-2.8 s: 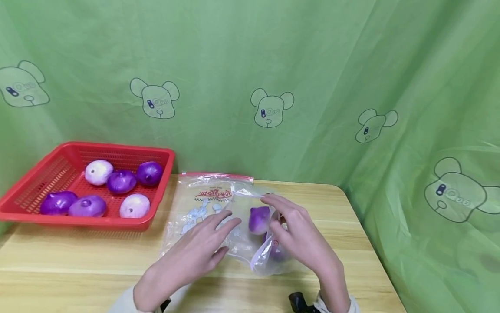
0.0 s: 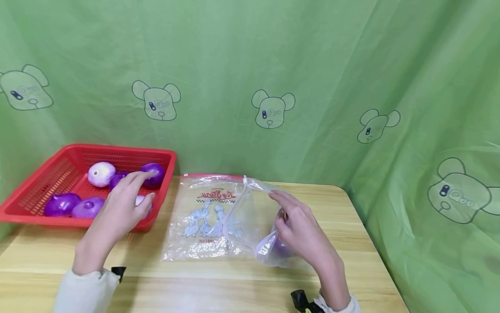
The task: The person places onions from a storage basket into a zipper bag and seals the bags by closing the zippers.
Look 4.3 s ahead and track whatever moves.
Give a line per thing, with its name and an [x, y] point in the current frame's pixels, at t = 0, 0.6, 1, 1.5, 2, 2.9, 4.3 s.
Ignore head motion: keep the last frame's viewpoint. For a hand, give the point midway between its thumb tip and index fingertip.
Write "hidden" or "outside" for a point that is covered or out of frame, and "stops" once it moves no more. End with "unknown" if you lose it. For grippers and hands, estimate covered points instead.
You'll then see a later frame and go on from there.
pale purple and white onion: [141, 204] [140, 207] [140, 207] [141, 207] [140, 202] [150, 183] [202, 200]
left hand: [168, 183] [157, 196] [157, 201] [155, 202] [155, 197] [168, 176] [219, 199]

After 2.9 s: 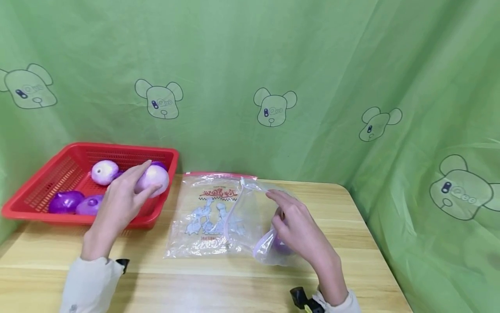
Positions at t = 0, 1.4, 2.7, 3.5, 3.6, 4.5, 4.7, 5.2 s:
pale purple and white onion: [154, 180] [205, 197] [251, 232] [270, 212] stops
left hand: [170, 173] [222, 196] [248, 225] [240, 222] [238, 220] [213, 199] [197, 191] [162, 183]

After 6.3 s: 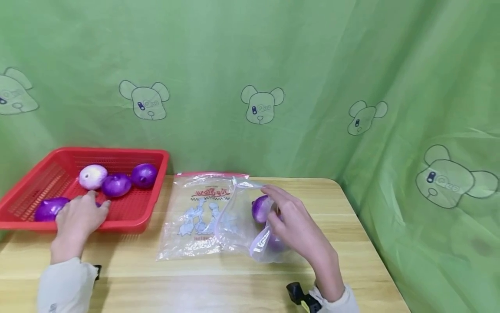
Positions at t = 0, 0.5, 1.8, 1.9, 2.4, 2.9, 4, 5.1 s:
light purple onion: [95, 207] [94, 209] [122, 187] [126, 185] [139, 182] [156, 186] [209, 215] [247, 236]
left hand: [117, 196] [110, 204] [139, 182] [143, 179] [155, 179] [172, 183] [224, 215] [242, 232]

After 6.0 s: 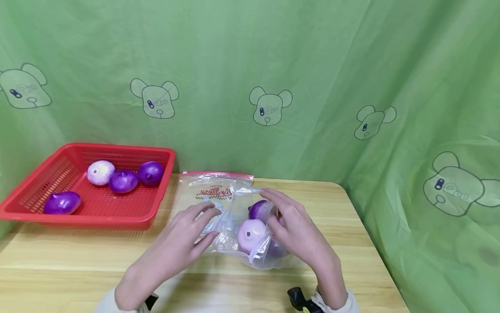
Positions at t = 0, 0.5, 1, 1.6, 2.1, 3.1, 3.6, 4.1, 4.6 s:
dark purple onion: [62, 203] [62, 203] [62, 203] [62, 203] [62, 203] [73, 192] [76, 188] [95, 186] [121, 185]
left hand: [232, 221] [221, 213] [178, 205] [143, 197] [112, 191] unknown

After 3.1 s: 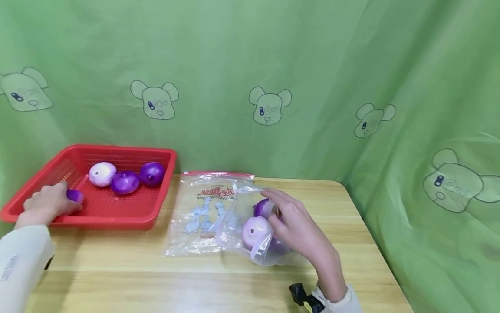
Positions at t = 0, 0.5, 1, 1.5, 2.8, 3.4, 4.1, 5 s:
translucent zipper bag with white slider: [259, 227] [260, 227] [260, 227] [260, 227] [261, 226] [261, 226] [257, 235] [258, 241]
dark purple onion: [75, 194] [79, 190] [98, 187] [124, 186] [203, 195] [224, 205] [238, 217] [252, 253]

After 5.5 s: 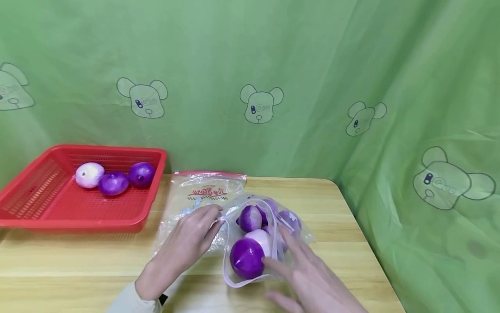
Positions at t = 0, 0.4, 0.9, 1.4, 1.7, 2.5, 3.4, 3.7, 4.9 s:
translucent zipper bag with white slider: [262, 238] [264, 235] [276, 201] [266, 194] [254, 195] [269, 195] [254, 199] [253, 200] [248, 203]
light purple onion: [260, 241] [274, 230] [270, 211] [258, 206] [248, 200] hidden hidden hidden [243, 203]
dark purple onion: [247, 258] [266, 250] [277, 194] [266, 180] [252, 181] [263, 201] [267, 200] [271, 198] hidden
left hand: [235, 217] [232, 211] [231, 177] [230, 159] [218, 169] [224, 182] [228, 184] [227, 183] [220, 180]
right hand: [276, 267] [312, 255] [358, 181] [347, 170] [328, 170] [220, 183] [235, 181] [240, 181] [265, 179]

